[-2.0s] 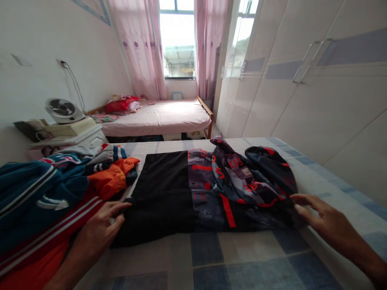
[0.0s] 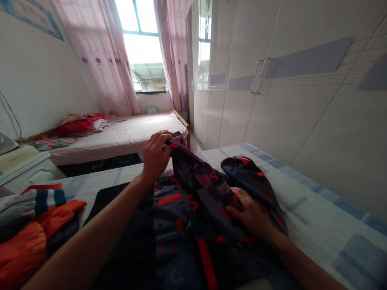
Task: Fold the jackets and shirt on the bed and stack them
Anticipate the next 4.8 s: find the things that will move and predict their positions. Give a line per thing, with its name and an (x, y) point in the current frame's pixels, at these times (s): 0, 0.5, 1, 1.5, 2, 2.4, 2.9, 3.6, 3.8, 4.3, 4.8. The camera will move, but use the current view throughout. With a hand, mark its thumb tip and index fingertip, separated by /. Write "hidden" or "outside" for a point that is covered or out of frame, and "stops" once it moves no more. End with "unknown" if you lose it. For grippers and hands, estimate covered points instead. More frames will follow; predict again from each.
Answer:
black hooded jacket with red lettering: (187, 226) (183, 227) (186, 230) (187, 230) (183, 231) (183, 224) (181, 217) (184, 218) (182, 221) (186, 238) (181, 239)
left hand: (168, 147)/(172, 141) (94, 271)/(110, 238) outside outside/(112, 282) (129, 194)/(131, 187) (121, 193)/(124, 183) (116, 195)/(119, 184) (116, 195)/(121, 183) (112, 190)/(119, 184) (73, 259)/(90, 253) (78, 247)/(98, 238)
right hand: (228, 205)/(226, 192) (226, 228)/(223, 227) (236, 242)/(233, 244) (241, 259)/(230, 258) (209, 163)/(208, 164) (202, 180)/(196, 173) (195, 161)/(192, 157) (194, 155)/(197, 159) (195, 153)/(194, 151) (225, 192)/(223, 193) (221, 187)/(218, 187)

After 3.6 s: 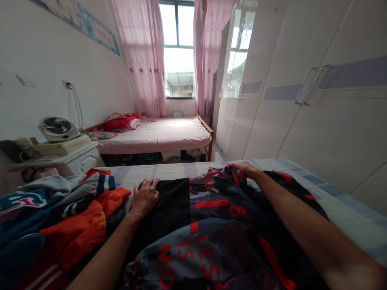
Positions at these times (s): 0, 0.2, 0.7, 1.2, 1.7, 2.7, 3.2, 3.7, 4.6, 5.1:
black hooded jacket with red lettering: (218, 230) (218, 233) (226, 254) (220, 254) (219, 247) (226, 252) (221, 250) (225, 256) (212, 239) (223, 245)
left hand: (154, 190)/(158, 179) (152, 184)/(157, 180) (127, 243)/(139, 242) (131, 233)/(144, 228) (240, 184)/(232, 178) (191, 219)/(211, 203) (192, 232)/(198, 225) (151, 248)/(154, 222) (190, 258)/(195, 231) (192, 258)/(194, 229)
right hand: (229, 164)/(233, 168) (232, 161)/(230, 159) (277, 213)/(272, 214) (269, 206)/(262, 204) (276, 202)/(273, 196) (277, 206)/(263, 194) (269, 193)/(258, 185) (276, 202)/(265, 193) (293, 186)/(305, 182) (383, 231)/(353, 208)

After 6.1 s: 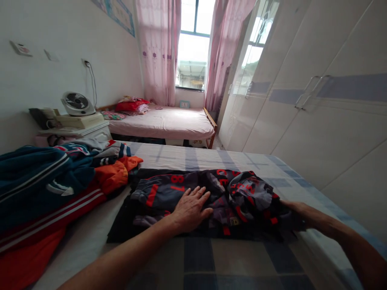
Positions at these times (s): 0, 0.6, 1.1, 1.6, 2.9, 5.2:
black hooded jacket with red lettering: hidden (211, 203) (213, 205) (180, 208) (196, 191) (287, 197)
left hand: (212, 210)/(211, 192) (238, 208)/(231, 188) (238, 201)/(240, 191) (124, 262)/(132, 247) (154, 173)/(159, 171) (163, 186)/(162, 183)

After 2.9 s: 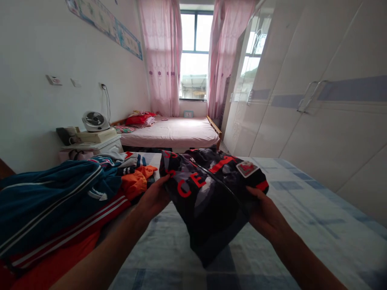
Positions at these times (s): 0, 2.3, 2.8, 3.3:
black hooded jacket with red lettering: (212, 193) (301, 199) stops
left hand: (173, 179)/(177, 177) (179, 191)/(177, 189) stops
right hand: (241, 192)/(236, 184) (348, 203)/(346, 206) (326, 195)/(327, 202) unknown

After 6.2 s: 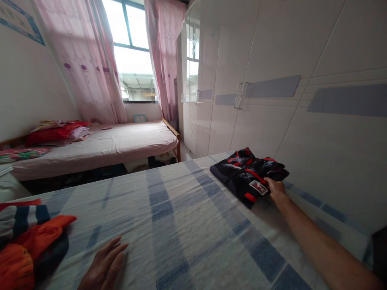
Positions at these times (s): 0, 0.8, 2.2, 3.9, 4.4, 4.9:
black hooded jacket with red lettering: (247, 175) (263, 202) stops
teal varsity jacket with gray sleeves: (15, 219) (15, 219) hidden (161, 254) (171, 218) (176, 199)
left hand: (118, 258)/(127, 247) (122, 256)/(132, 249) outside unknown

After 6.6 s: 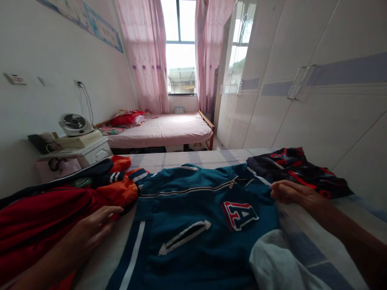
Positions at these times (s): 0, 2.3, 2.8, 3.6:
teal varsity jacket with gray sleeves: (203, 222) (212, 172) (215, 189) (209, 199)
left hand: (117, 224)/(125, 212) (146, 179)/(143, 179) (156, 193)/(158, 193) (145, 207)/(147, 205)
right hand: (274, 183)/(267, 185) (286, 173)/(280, 166) (263, 182)/(262, 184) (282, 197)/(279, 199)

